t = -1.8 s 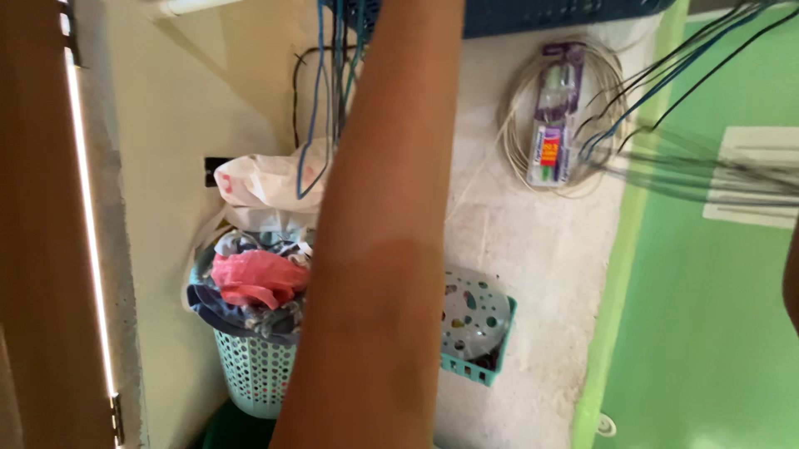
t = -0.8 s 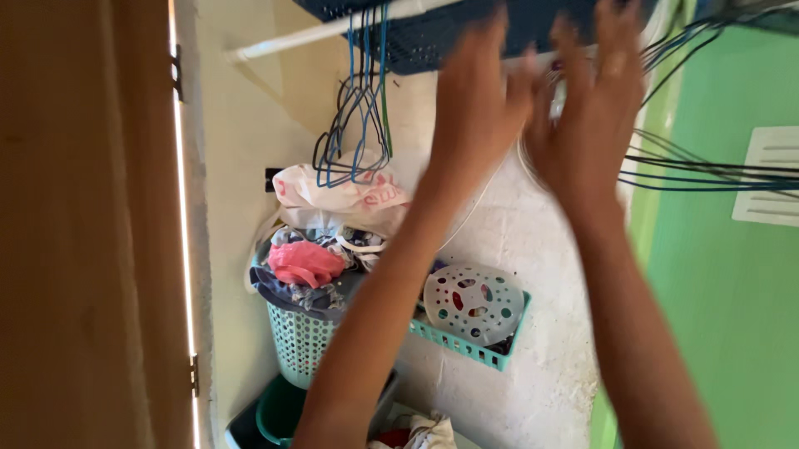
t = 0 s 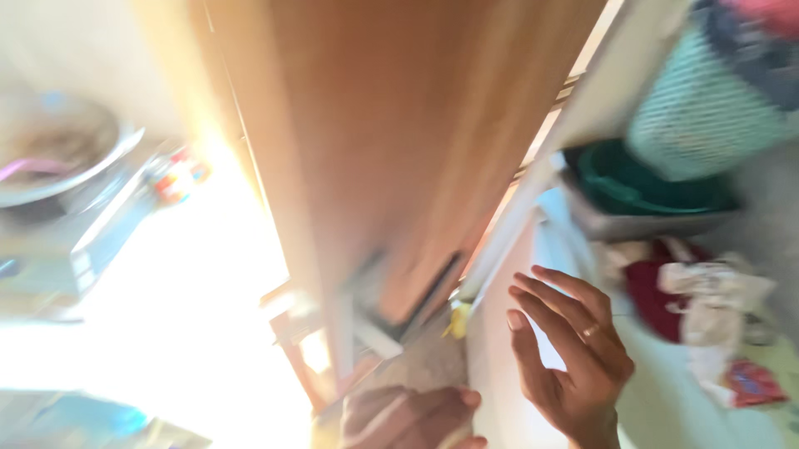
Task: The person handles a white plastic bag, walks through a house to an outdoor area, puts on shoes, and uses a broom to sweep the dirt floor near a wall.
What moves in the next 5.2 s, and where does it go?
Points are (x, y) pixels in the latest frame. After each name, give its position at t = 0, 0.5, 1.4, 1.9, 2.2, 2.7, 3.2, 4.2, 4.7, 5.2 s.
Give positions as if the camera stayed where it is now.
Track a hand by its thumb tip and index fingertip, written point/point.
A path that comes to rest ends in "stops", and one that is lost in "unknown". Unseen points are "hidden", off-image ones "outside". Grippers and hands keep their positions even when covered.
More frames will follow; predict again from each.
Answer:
wooden lower half-door: (306, 362) (367, 250) (340, 204) (338, 157) (352, 167) (341, 154) (336, 145) (339, 162) (287, 159) (287, 159)
left hand: (479, 422)/(462, 393) (312, 317)/(299, 279) (282, 213)/(272, 175) (265, 173)/(233, 163) (282, 200)/(282, 194) (277, 180)/(271, 179) (272, 161)/(277, 173) (281, 181)/(286, 182) (238, 233)/(237, 242) (73, 375)/(77, 387)
right hand: (520, 311)/(522, 295) (282, 349)/(307, 337) (286, 221)/(282, 177) (281, 168)/(290, 130) (287, 157)/(294, 120) (289, 154)/(293, 118) (287, 152)/(295, 116) (303, 156)/(301, 119) (228, 187)/(231, 164) (75, 358)/(59, 351)

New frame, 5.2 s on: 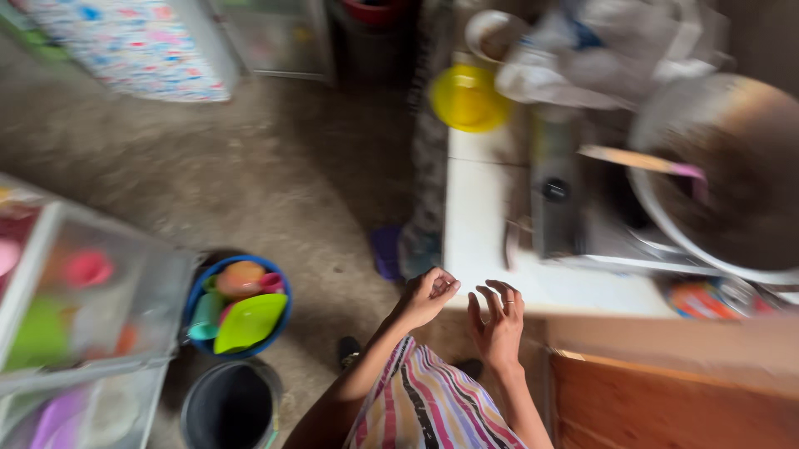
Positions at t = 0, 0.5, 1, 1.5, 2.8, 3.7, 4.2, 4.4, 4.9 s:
left hand: (458, 285)/(448, 284) (232, 285)/(235, 285) (179, 242)/(180, 246) (131, 182)/(130, 191) outside outside outside outside outside
right hand: (473, 299)/(479, 287) (307, 262)/(306, 253) (219, 194)/(217, 187) (159, 123)/(158, 115) outside outside outside outside outside

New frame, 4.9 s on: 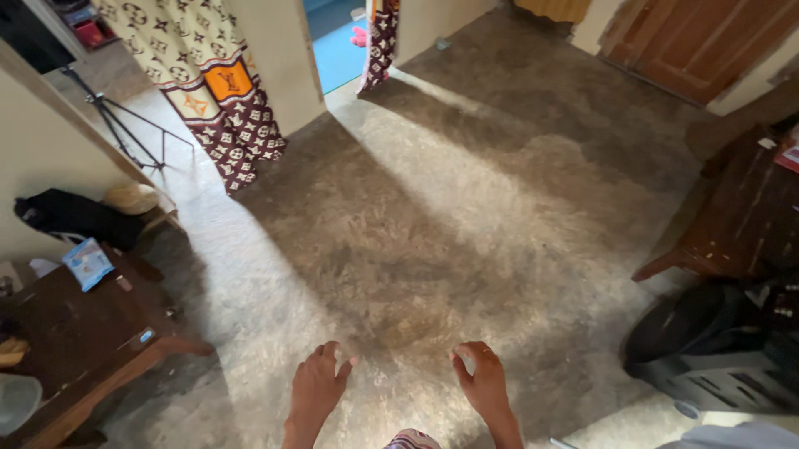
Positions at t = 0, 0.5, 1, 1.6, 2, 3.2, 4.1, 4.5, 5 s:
left hand: (350, 362)/(334, 348) (307, 382)/(290, 368) (263, 419)/(242, 406) (296, 388)/(294, 389) (294, 385)/(291, 388) outside outside outside outside
right hand: (453, 356)/(457, 351) (414, 358)/(419, 350) (373, 370)/(376, 362) (414, 365)/(414, 358) (406, 356)/(405, 349) outside outside outside outside

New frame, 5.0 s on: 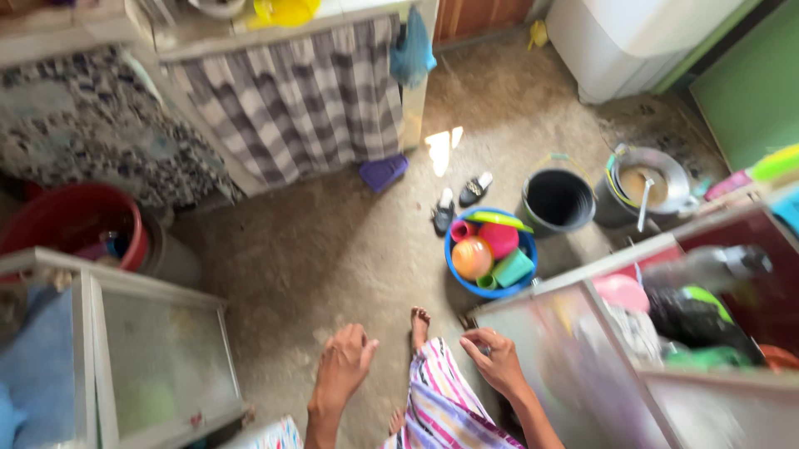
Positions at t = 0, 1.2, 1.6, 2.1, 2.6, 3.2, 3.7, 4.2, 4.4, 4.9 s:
white plastic bag with blue logo: hidden outside outside outside outside outside outside (410, 98) (419, 99) (467, 92)
left hand: (373, 340)/(360, 339) outside outside outside outside outside outside (425, 65)/(420, 53) (408, 78)/(403, 67) (349, 53)/(349, 44)
right hand: (462, 338)/(463, 333) (355, 16)/(358, 16) outside outside (422, 31)/(416, 30) (445, 82)/(440, 80) (442, 70)/(436, 70) (449, 110)/(449, 116) (448, 109)/(448, 117) (443, 57)/(443, 56)

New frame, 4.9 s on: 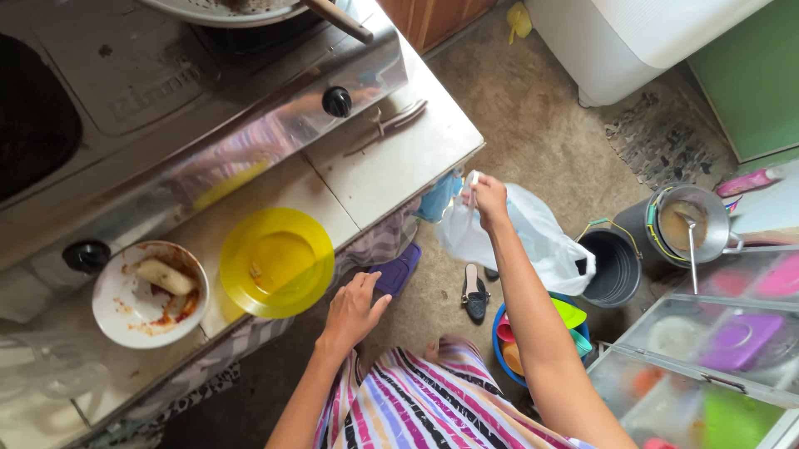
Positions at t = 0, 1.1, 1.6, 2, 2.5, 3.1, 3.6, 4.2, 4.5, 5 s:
white plastic bag with blue logo: (522, 239) (509, 199) (512, 211) (506, 210) (487, 209) (485, 210) (479, 215) (460, 221) (457, 227) (431, 223)
left hand: (388, 297)/(378, 273) (462, 193)/(461, 175) (458, 184)/(457, 180) (460, 182)/(457, 177) (455, 181)/(457, 168) (456, 190)/(455, 177) (454, 184)/(453, 175) (453, 182)/(455, 173) (449, 187)/(452, 177) (452, 236)/(463, 205)
right hand: (473, 187)/(470, 181) (460, 173)/(460, 172) (461, 173)/(458, 170) (459, 180)/(458, 172) (455, 183)/(450, 181) (456, 180)/(448, 176) (449, 185)/(445, 177) (438, 197)/(431, 192) (443, 199)/(440, 196) (506, 249)/(513, 233)

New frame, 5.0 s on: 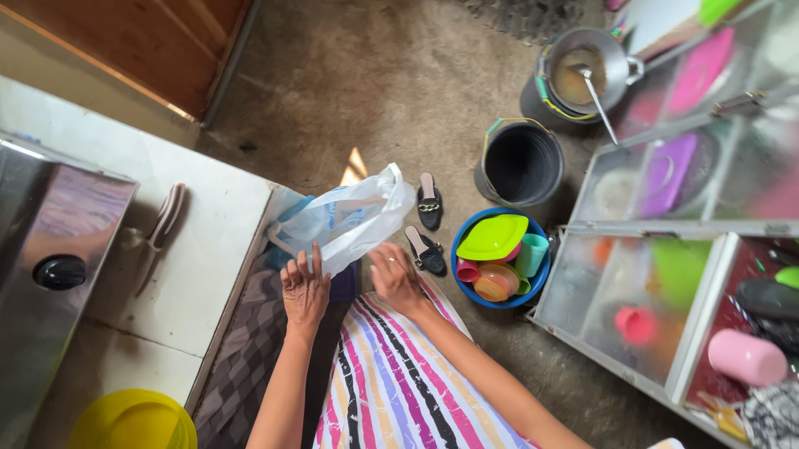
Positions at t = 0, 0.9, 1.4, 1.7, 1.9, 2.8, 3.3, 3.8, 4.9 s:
white plastic bag with blue logo: (343, 222) (335, 174) stops
left hand: (327, 275)/(315, 246) (375, 276)/(371, 243) (426, 284)/(433, 247) (502, 299)/(523, 272) (523, 278)/(545, 256) (629, 256)/(652, 244) (633, 261)/(650, 249) (568, 126)/(575, 104) (251, 74)/(234, 80)
right hand: (376, 270)/(371, 252) (515, 345)/(524, 342) (535, 363)/(541, 363) (570, 369)/(576, 372) (598, 362)/(603, 364) (662, 351)/(678, 355) (657, 353)/(669, 357) (642, 224)/(651, 222) outside

